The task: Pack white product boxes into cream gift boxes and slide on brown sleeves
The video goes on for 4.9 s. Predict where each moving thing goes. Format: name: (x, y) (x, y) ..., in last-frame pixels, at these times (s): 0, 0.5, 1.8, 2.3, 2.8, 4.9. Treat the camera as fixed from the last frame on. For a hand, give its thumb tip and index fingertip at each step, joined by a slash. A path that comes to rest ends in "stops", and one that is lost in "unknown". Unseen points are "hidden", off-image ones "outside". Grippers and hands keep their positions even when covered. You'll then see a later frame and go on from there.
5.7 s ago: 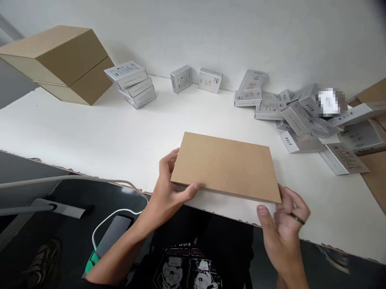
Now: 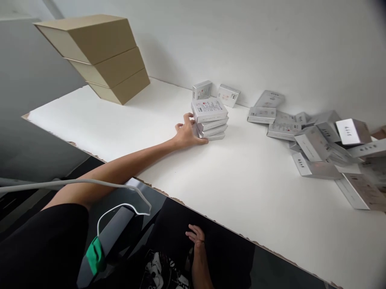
white product box: (312, 143) (312, 143) (174, 142) (155, 123) hidden (152, 123)
white product box: (361, 191) (361, 191) (361, 191) (367, 182) (336, 210) (153, 113)
left hand: (208, 143)/(197, 118) (196, 146)/(187, 116) (189, 166)/(197, 124) unknown
right hand: (199, 236)/(190, 225) outside/(241, 286) (240, 174)/(228, 165) (348, 185)/outside (330, 233)/(334, 189) unknown

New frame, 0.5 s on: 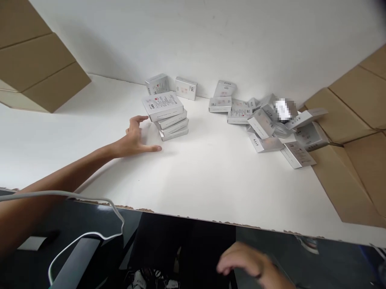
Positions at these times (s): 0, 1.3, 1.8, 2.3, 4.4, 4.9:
white product box: (261, 123) (130, 151) (101, 132) hidden (95, 133) (95, 133)
white product box: (298, 154) (298, 154) (297, 149) (278, 178) (93, 121) (65, 122)
white product box: (264, 143) (264, 143) (264, 143) (264, 143) hidden (198, 180)
left hand: (159, 149)/(144, 118) (148, 175)/(137, 128) unknown
right hand: outside/(217, 274) (191, 172)/(187, 164) (287, 154)/(309, 144) (277, 197)/(276, 161) unknown

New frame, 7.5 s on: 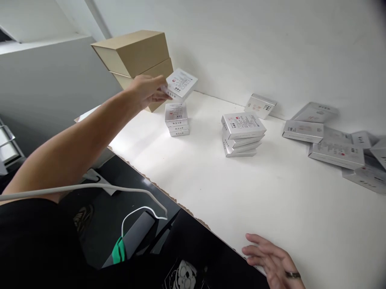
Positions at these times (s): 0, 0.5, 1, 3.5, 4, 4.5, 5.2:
white product box: (180, 84) (174, 108) stops
white product box: (261, 105) (261, 105) (261, 105) (172, 94) stops
left hand: (169, 87)/(167, 91) (151, 119)/(148, 125) (108, 188)/(109, 195) (220, 262)/(224, 256) outside (265, 248)/(264, 236) (269, 239)/(265, 242)

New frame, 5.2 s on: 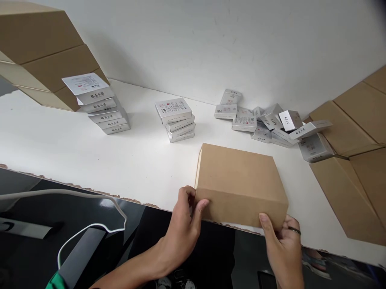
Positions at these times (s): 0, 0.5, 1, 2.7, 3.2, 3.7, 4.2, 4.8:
brown gift box with cream interior: (240, 183) (239, 177) (237, 171) stops
white product box: (179, 123) (179, 123) (179, 123) (179, 117) (235, 178) (223, 182) (213, 178) (213, 178)
white product box: (181, 131) (181, 131) (181, 131) (181, 131) (181, 131) (181, 131) (179, 125) (243, 188)
left hand: (201, 198)/(198, 201) (157, 164)/(153, 160) (175, 135)/(148, 111) (183, 133)/(167, 109) (237, 187)/(248, 172) (230, 210)/(229, 181) (183, 138)/(166, 114) (243, 202)/(258, 175)

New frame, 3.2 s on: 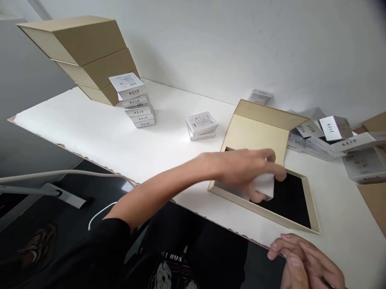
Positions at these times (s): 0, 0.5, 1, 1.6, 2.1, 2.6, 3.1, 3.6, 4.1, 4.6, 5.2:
white product box: (261, 185) (244, 187) (237, 181) (237, 181) (237, 181) (237, 181) (237, 181) (237, 181) (237, 181) (250, 191) (247, 193)
white product box: (201, 123) (201, 123) (202, 123) (268, 197) (264, 187) (274, 203) (274, 203) (274, 203) hidden hidden hidden
white product box: (203, 135) (203, 135) (203, 135) (203, 135) (203, 135) (210, 130) (211, 132) (234, 143) (287, 205) (281, 201) (281, 208)
left hand: (262, 195)/(276, 180) (250, 218)/(250, 187) (205, 136)/(190, 112) (268, 212)/(289, 186) (255, 207)/(262, 175) (215, 148)/(207, 125) (213, 146)/(213, 120) (235, 154)/(227, 127) (278, 222)/(272, 196) (249, 210)/(255, 183) (252, 213)/(255, 189)
right hand: (287, 250)/(293, 244) (291, 254)/(302, 247) (288, 249)/(298, 244) (290, 255)/(298, 250) (293, 258)/(302, 249) (295, 265)/(306, 258) (283, 256)/(293, 250) (282, 257)/(290, 248) (295, 268)/(303, 260) (262, 220)/(259, 194) (262, 217)/(270, 211)

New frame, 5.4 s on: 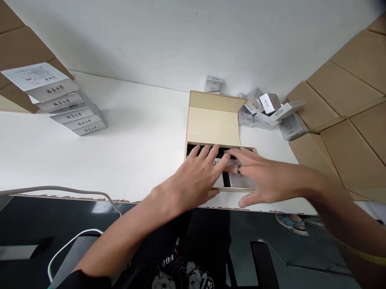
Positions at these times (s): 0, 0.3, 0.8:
white product box: (211, 175) (201, 171) (201, 171)
left hand: (218, 190)/(224, 162) (199, 215)/(207, 212) (184, 193)/(180, 184)
right hand: (240, 199)/(234, 176) (226, 106)/(228, 95) (246, 108)/(246, 112)

